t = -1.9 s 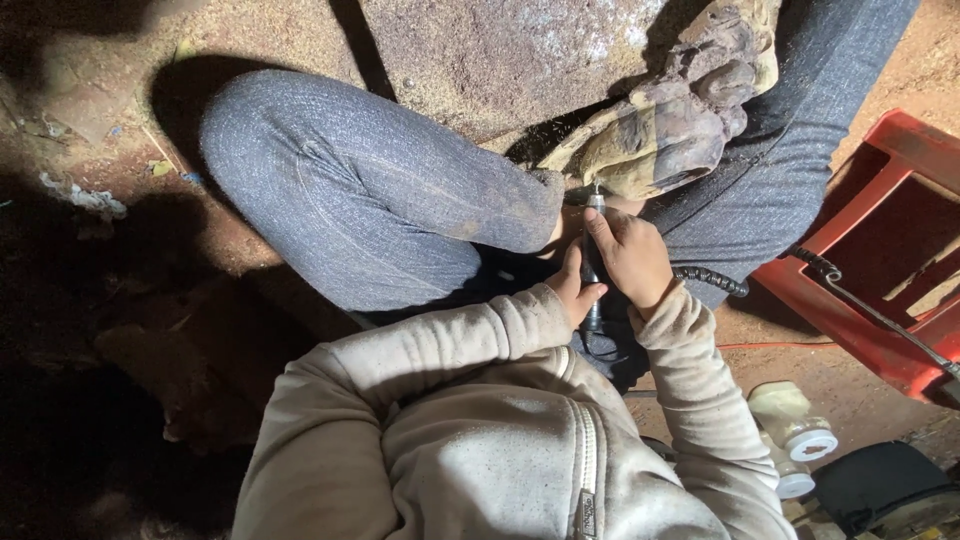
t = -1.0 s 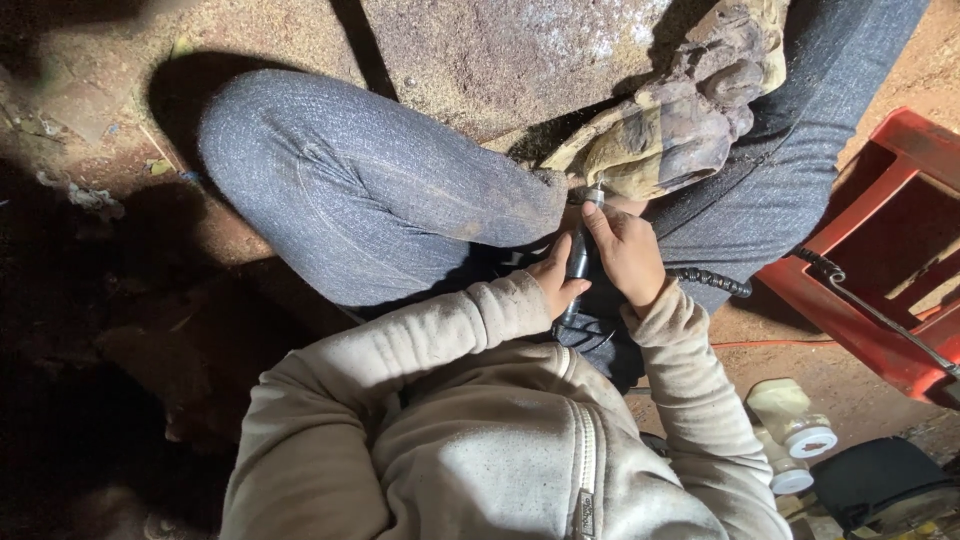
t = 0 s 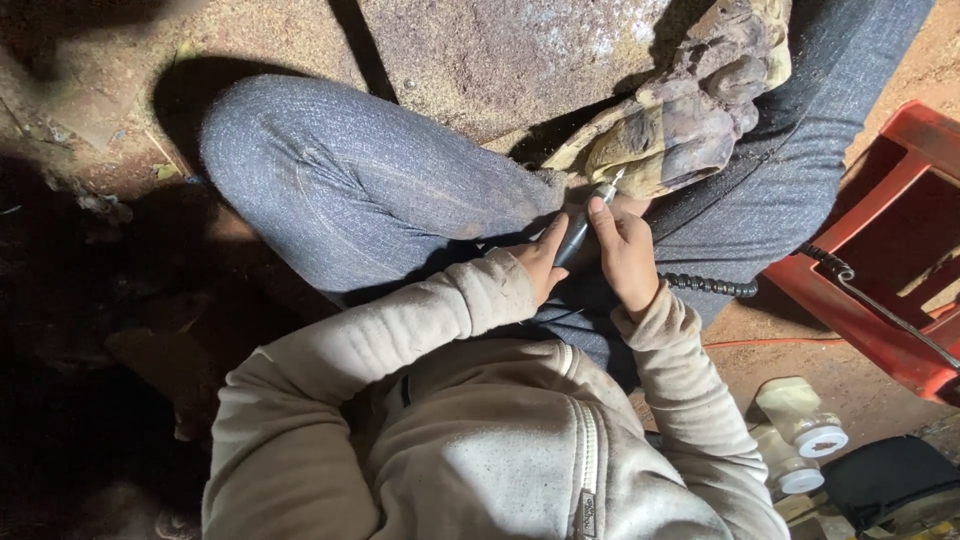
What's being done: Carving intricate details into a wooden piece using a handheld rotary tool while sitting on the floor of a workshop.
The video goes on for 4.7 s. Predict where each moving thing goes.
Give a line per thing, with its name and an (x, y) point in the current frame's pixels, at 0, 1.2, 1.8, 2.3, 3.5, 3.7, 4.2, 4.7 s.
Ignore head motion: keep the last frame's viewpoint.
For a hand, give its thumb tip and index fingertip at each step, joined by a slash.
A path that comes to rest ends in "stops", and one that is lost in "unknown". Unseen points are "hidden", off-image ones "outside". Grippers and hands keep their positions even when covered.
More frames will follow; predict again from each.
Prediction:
black handheld rotary tool: (574, 239) (597, 254) (592, 251) (607, 248) (594, 235) (590, 232) (583, 219) (573, 218)
left hand: (564, 273)/(561, 219) (608, 293)/(590, 254) (599, 282)/(583, 251) (615, 277)/(600, 235) (592, 267)/(584, 219) (587, 266)/(580, 222) (585, 242)/(577, 205) (571, 243)/(560, 207)
right hand: (596, 200)/(587, 236) (600, 212)/(608, 236) (590, 206)/(604, 234) (616, 200)/(621, 230) (617, 185)/(609, 223) (613, 183)/(608, 226) (617, 171)/(597, 202) (603, 174)/(586, 200)

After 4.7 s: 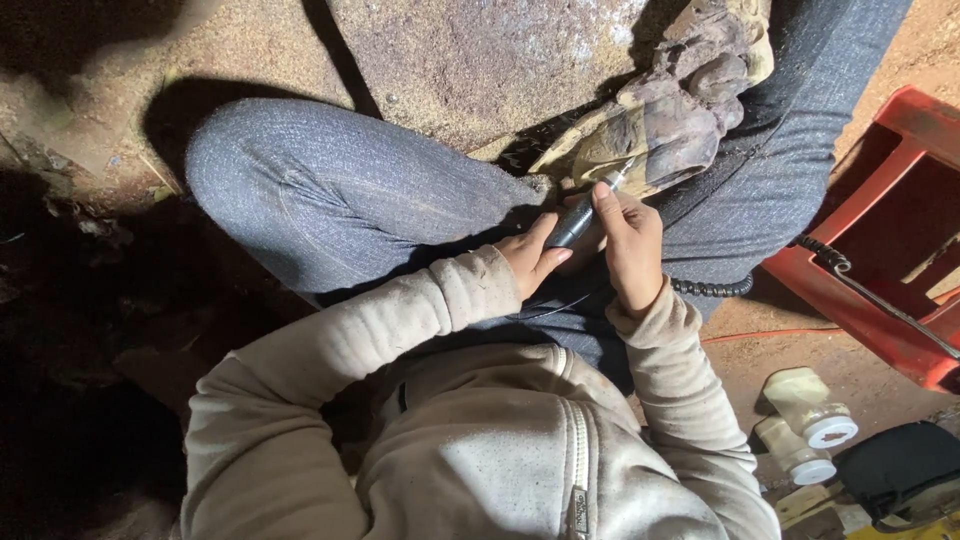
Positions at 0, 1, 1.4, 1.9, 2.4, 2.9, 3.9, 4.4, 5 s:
black handheld rotary tool: (569, 228) (566, 207) (565, 207) (544, 224) (564, 228) (560, 238) (678, 364) (639, 322) (652, 269)
two-tone wooden leaf carving: (669, 108) (669, 108) (669, 108) (669, 108) (669, 108) (669, 108) (688, 104) (666, 85) (675, 93)
left hand: (568, 253)/(558, 217) (560, 232)/(551, 188) (552, 233)/(543, 188) (539, 249)/(527, 207) (558, 253)/(542, 211) (556, 263)/(540, 225) (653, 184)/(688, 106) (637, 159)/(671, 90) (652, 172)/(663, 78)
right hand: (594, 185)/(578, 211) (615, 173)/(589, 187) (606, 173)/(582, 185) (582, 187)/(558, 195) (603, 192)/(588, 221) (589, 202)/(583, 239) (752, 348)/(704, 340) (659, 251)/(637, 263) (660, 203)/(635, 213)

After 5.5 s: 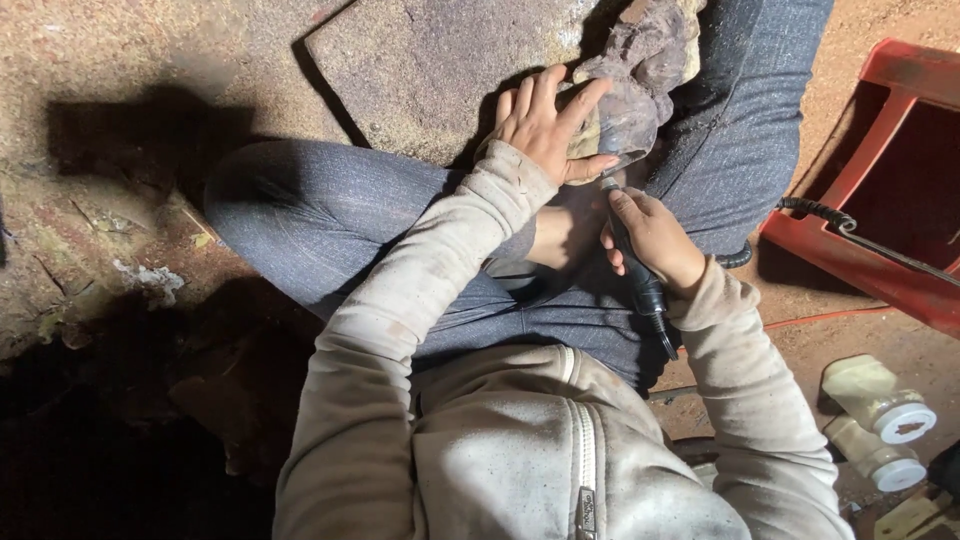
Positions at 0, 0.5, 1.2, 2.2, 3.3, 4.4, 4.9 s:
black handheld rotary tool: (634, 252) (653, 240) (636, 245) (635, 241) (656, 282) (654, 281) (660, 272)
two-tone wooden leaf carving: (627, 93) (623, 94) (619, 96) (615, 97) (619, 110) (620, 122) (626, 115)
left hand: (617, 160)/(607, 76) (617, 155)/(605, 80) (615, 154)/(601, 80) (612, 154)/(597, 82) (597, 177)/(632, 78) (624, 200)/(642, 104) (657, 177)/(645, 97)
right hand: (616, 194)/(600, 208) (630, 178)/(624, 209) (600, 188)/(593, 218) (594, 189)/(592, 219) (643, 229)/(627, 241) (642, 224)/(628, 241) (653, 212)/(640, 228)

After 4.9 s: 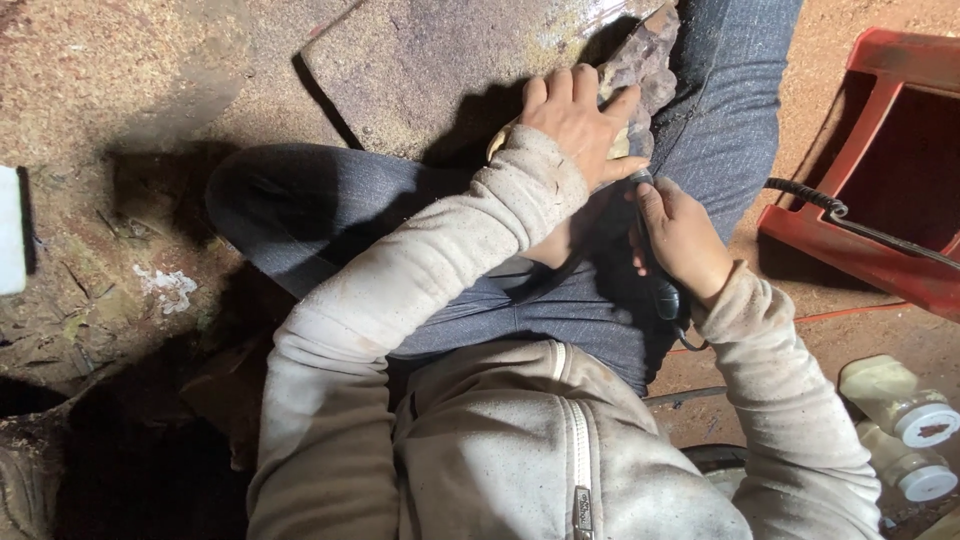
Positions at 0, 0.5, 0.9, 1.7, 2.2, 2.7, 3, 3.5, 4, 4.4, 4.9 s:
black handheld rotary tool: (654, 247) (663, 252) (649, 257) (665, 242) (651, 245) (677, 335) (677, 330) (644, 326) (636, 334) (632, 322) (606, 309)
two-tone wooden leaf carving: (609, 99) (615, 97) (616, 100) (618, 90) (621, 86) (603, 104) outside outside outside (473, 9) (470, 13)
left hand: (645, 156)/(626, 81) (651, 156)/(636, 74) (651, 156)/(635, 77) (652, 141)/(639, 67) (655, 142)/(645, 63) (581, 169)/(630, 87) outside (515, 14)/(581, 2) outside (451, 29)/outside outside
right hand: (641, 188)/(632, 207) (649, 190)/(638, 212) (631, 203)/(620, 224) (645, 186)/(636, 207) (631, 185)/(621, 210) (668, 271)/(643, 286) (670, 266)/(635, 276) (637, 261)/(606, 272) (628, 264)/(610, 281) (624, 255)/(604, 268) (597, 240)/(565, 251)

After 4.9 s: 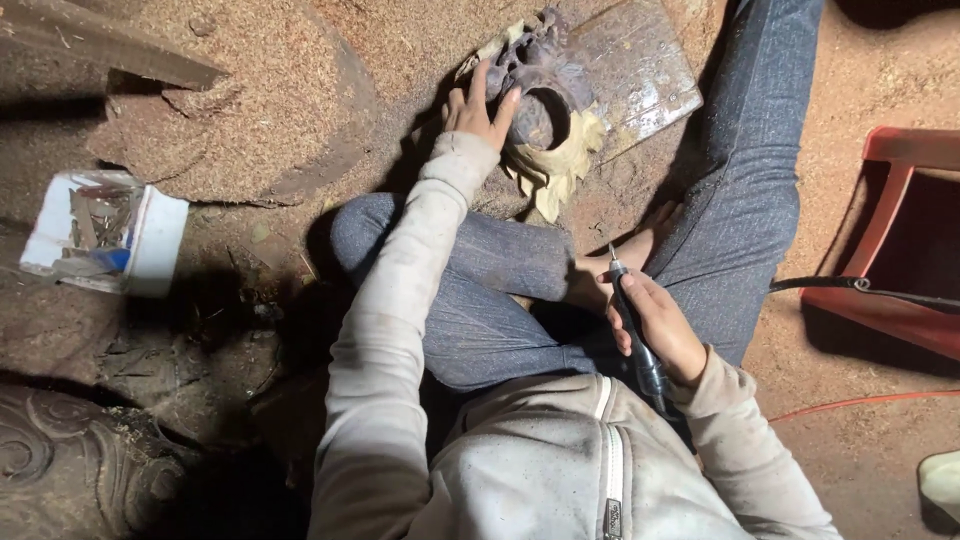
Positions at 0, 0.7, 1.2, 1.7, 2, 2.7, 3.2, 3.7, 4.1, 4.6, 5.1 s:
black handheld rotary tool: (636, 336) (596, 256) (593, 241) (591, 232) (591, 233) (591, 230) (594, 229) (594, 231) (597, 238) (573, 232) (567, 224)
two-tone wooden leaf carving: (534, 114) (547, 127) (533, 138) (554, 138) (553, 141) (549, 145) (548, 148) (553, 147) (566, 140) stops
left hand: (515, 91)/(488, 55) (528, 152)/(535, 97) (541, 185)/(528, 170) (572, 191)/(549, 178) (570, 190)/(550, 179) (554, 200)/(543, 184) (552, 200)/(542, 183) (568, 200)/(545, 182) (574, 180)/(544, 154) (588, 249)/(576, 209) (566, 243)/(569, 198)
right hand: (627, 277)/(601, 286) (602, 210)/(588, 200) (610, 195)/(596, 181) (597, 187)/(590, 171) (601, 187)/(591, 170) (600, 182)/(588, 174) (602, 180)/(588, 177) (602, 179)/(587, 177) (614, 189)/(599, 180) (589, 196)/(573, 198) (579, 185)/(572, 209)

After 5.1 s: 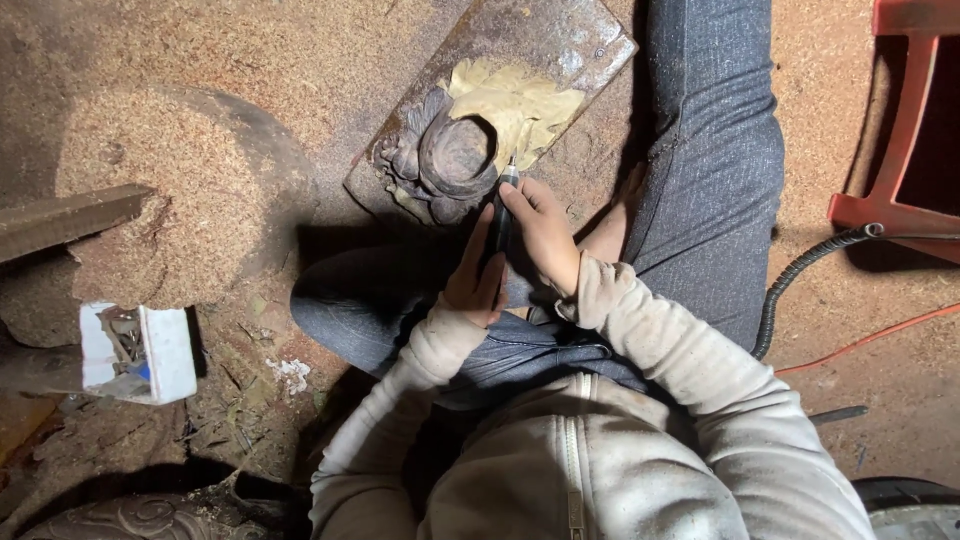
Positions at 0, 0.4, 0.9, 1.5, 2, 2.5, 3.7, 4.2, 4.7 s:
black handheld rotary tool: (497, 237) (496, 237) (501, 233) (514, 219) (531, 217) (540, 213) (552, 202) stops
left hand: (494, 263)/(487, 211) (499, 273)/(485, 215) (511, 257)/(499, 210) (525, 241)/(520, 207) (551, 243)/(519, 200) (558, 244)/(525, 204) (573, 237)/(541, 205) (581, 232)/(547, 197) (584, 228)/(548, 193)
right hand: (500, 189)/(506, 213) (502, 188)/(507, 211) (502, 183)/(499, 204) (517, 168)/(515, 188) (520, 168)/(524, 174) (520, 169)/(529, 170) (522, 161)/(533, 163) stops

